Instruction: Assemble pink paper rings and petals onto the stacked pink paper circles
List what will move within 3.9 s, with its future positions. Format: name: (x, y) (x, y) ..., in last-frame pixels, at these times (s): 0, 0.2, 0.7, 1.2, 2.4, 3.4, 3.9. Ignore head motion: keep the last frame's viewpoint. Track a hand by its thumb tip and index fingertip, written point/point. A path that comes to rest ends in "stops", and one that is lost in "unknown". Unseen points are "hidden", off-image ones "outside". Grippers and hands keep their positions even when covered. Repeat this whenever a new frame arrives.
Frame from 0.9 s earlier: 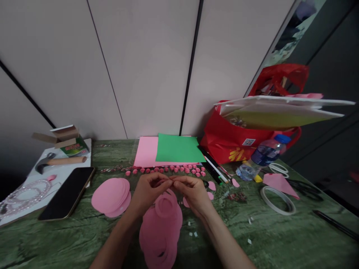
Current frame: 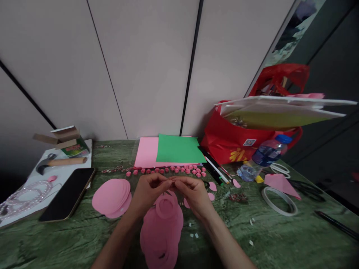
pink paper spiral strip: (166, 204) (166, 204) (166, 204) (166, 203) (168, 206) (167, 218) (167, 208)
left hand: (172, 183)/(172, 185) (172, 183)/(172, 185) (173, 181)/(171, 186) (172, 181)/(170, 186) (174, 186)/(174, 195) (178, 207)/(173, 215) (175, 184)/(170, 197)
right hand: (176, 182)/(172, 181) (176, 181)/(171, 181) (176, 183)/(176, 182) (177, 182)/(175, 171) (171, 193)/(175, 177) (165, 225)/(165, 186) (173, 191)/(173, 186)

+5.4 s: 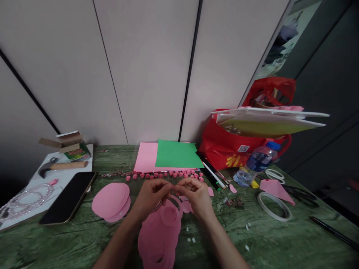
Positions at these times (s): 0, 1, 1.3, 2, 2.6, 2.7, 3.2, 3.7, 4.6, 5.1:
pink paper spiral strip: (171, 210) (171, 209) (170, 209) (170, 207) (168, 206) (168, 207) (167, 207) (164, 205) (163, 203) (167, 202)
right hand: (175, 187)/(178, 187) (176, 187)/(177, 186) (176, 187)/(176, 185) (176, 187)/(176, 185) (176, 186)/(176, 183) (177, 185)/(176, 182) (177, 184)/(178, 183) (177, 185)/(179, 182) (179, 182)/(181, 180) (181, 181)/(181, 176)

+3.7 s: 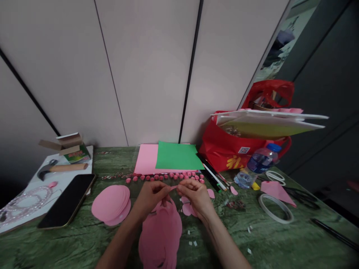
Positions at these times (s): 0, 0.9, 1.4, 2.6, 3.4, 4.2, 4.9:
pink paper spiral strip: (166, 208) (164, 206) (169, 205) (172, 203) stops

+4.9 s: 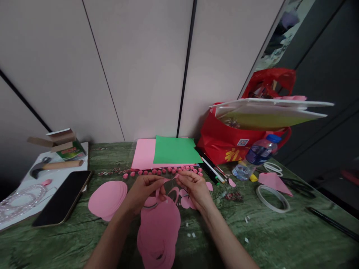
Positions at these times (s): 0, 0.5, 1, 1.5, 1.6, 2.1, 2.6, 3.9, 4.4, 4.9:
pink paper spiral strip: (168, 196) (161, 192) (161, 192) (166, 189) stops
left hand: (167, 180)/(166, 191) (166, 179)/(165, 190) (168, 182)/(167, 192) (166, 181)/(167, 186) (166, 181)/(169, 185) (166, 179)/(168, 186) (168, 181)/(169, 185) (168, 182)/(171, 187) (168, 182)/(171, 186) (166, 181)/(169, 180)

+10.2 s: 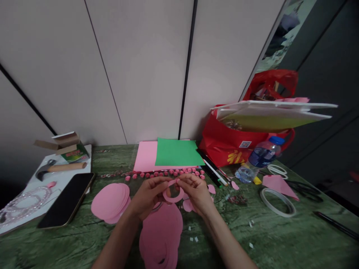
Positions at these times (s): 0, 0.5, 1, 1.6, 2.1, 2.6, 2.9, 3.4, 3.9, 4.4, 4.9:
pink paper spiral strip: (173, 192) (177, 194) (177, 194) (178, 194) (171, 195) (168, 186) (177, 179) (171, 187) (173, 193) (174, 188) (171, 179)
left hand: (171, 183)/(174, 181) (175, 185)/(177, 188) (175, 185)/(178, 184) (175, 185)/(180, 188) (175, 188)/(175, 198) (165, 178)/(167, 182) (165, 178)/(166, 180) (177, 195)/(178, 186) (180, 197)/(177, 191) (174, 185)/(173, 186) (169, 177)/(170, 179)
right hand: (179, 182)/(179, 179) (177, 184)/(179, 181) (177, 183)/(178, 181) (174, 189)/(179, 182) (169, 198)/(174, 184) (168, 198)/(168, 187) (174, 187)/(175, 183) (177, 183)/(180, 178) (173, 190)/(176, 182) (177, 182)/(176, 180) (169, 191)/(166, 188)

